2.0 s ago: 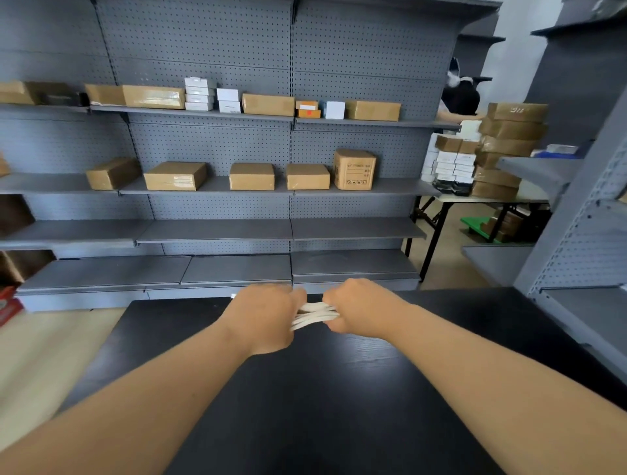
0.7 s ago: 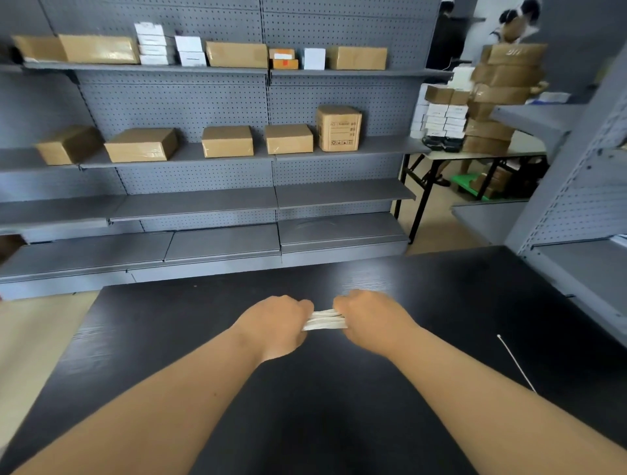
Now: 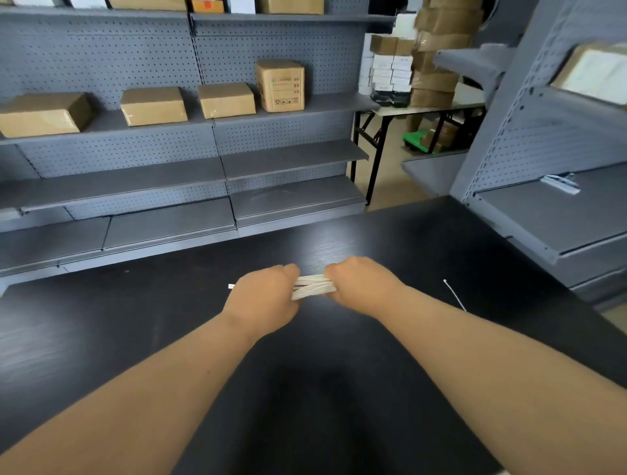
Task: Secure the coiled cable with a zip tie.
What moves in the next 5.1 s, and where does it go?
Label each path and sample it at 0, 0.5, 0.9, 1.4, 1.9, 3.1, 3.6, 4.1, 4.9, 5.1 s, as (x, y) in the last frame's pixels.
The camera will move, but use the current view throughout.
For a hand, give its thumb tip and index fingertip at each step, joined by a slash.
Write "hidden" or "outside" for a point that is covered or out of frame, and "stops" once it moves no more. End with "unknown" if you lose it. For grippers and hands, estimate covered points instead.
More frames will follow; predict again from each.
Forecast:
coiled white cable: (309, 286) (405, 282) (399, 294) (393, 301) (383, 293) (320, 284) (317, 286) (319, 292) (352, 285) (357, 291)
white zip tie: (463, 309) (463, 309) (463, 309) (474, 317) (470, 302) (404, 270) (402, 267) (407, 266) (402, 292) (389, 294)
left hand: (299, 288)/(293, 280) (392, 281)/(384, 278) (394, 296)/(390, 298) (387, 304)/(385, 306) (377, 296)/(375, 298) (317, 287)/(311, 290) (314, 288)/(308, 290) (316, 294)/(310, 296) (347, 288)/(342, 293) (352, 294)/(349, 299)
right hand: (322, 284)/(333, 278) (423, 301)/(418, 271) (466, 300)/(474, 304) (462, 310)/(468, 310) (459, 295)/(470, 301) (405, 269)/(398, 269) (404, 269)/(397, 271) (406, 269)/(401, 271) (395, 291)/(400, 284) (384, 298)/(389, 291)

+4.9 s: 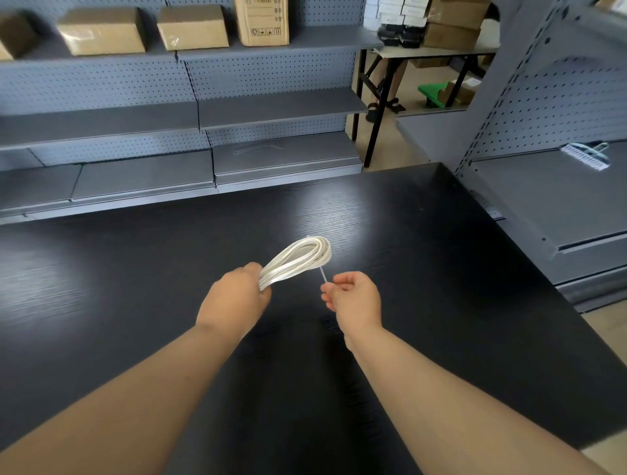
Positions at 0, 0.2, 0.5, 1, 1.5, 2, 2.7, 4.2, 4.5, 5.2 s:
coiled white cable: (269, 275) (279, 281) (283, 284) (286, 286) stops
white zip tie: (329, 290) (316, 291) (308, 300) (305, 303) (306, 302) (302, 296) (300, 295) (305, 303) stops
left hand: (261, 279)/(255, 284) (273, 285)/(267, 292) (276, 291)/(273, 297) (282, 292)/(280, 278) (280, 292)/(280, 273) (280, 292)/(280, 273) (283, 296)/(282, 284) (289, 297)/(283, 269) (293, 298)/(282, 271) (300, 288)/(285, 276)
right hand: (327, 285)/(333, 279) (315, 292)/(320, 285) (307, 296)/(310, 291) (304, 300)/(307, 295) (311, 303)/(305, 295) (299, 300)/(293, 294) (295, 293)/(294, 295) (310, 274)/(307, 276) stops

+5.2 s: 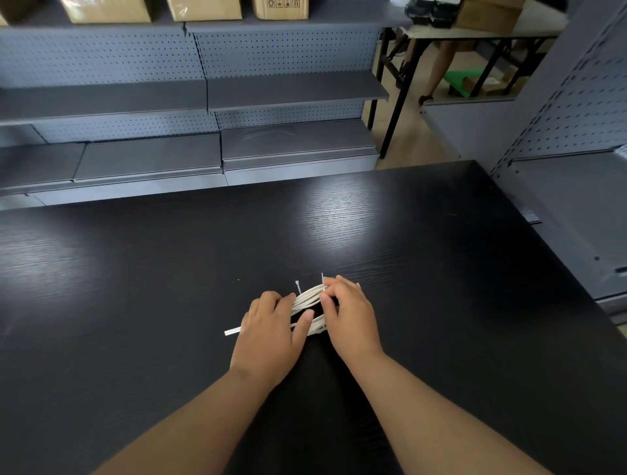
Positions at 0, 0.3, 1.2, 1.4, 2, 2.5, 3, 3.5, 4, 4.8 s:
left hand: (315, 309)/(296, 288) (294, 280)/(285, 303) (292, 286)/(286, 292) (292, 280)/(292, 295) (293, 284)/(291, 279) (292, 279)/(297, 282) stops
right hand: (325, 292)/(321, 287) (324, 292)/(321, 287) (324, 292)/(320, 287) (322, 290)/(319, 296) (315, 286)/(310, 290) (307, 292)/(306, 300) (310, 288)/(304, 291) (305, 294)/(303, 302) stops

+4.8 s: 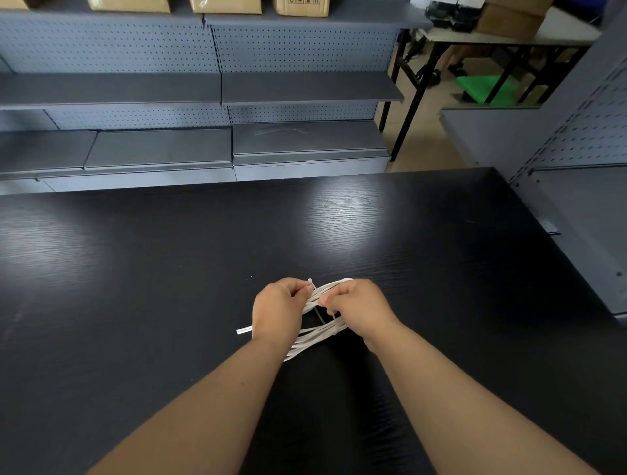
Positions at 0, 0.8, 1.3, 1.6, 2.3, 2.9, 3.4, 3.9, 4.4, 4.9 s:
coiled white cable: (305, 320) (305, 320) (305, 320) (304, 321) (304, 322) (303, 321) (303, 318) (303, 310) (300, 307) (269, 309)
white zip tie: (326, 323) (328, 324) (327, 323) (330, 318) (327, 321) (330, 317) (322, 297) (311, 292) (308, 291) (274, 281)
left hand: (309, 281)/(314, 286) (311, 284)/(317, 287) (310, 290)/(319, 289) (325, 317)/(323, 288) (329, 330)/(324, 286) (329, 328)/(323, 286) (322, 321)/(324, 289) (310, 315)/(310, 302) (302, 316)/(302, 311) (261, 320)/(261, 298)
right hand: (321, 297)/(315, 302) (319, 297)/(318, 301) (317, 291)/(319, 294) (318, 290)/(328, 294) (313, 279)/(321, 294) (313, 277)/(314, 285) (326, 253)/(321, 260) (326, 241)/(323, 248) (315, 245)/(308, 255) (313, 324)/(308, 275)

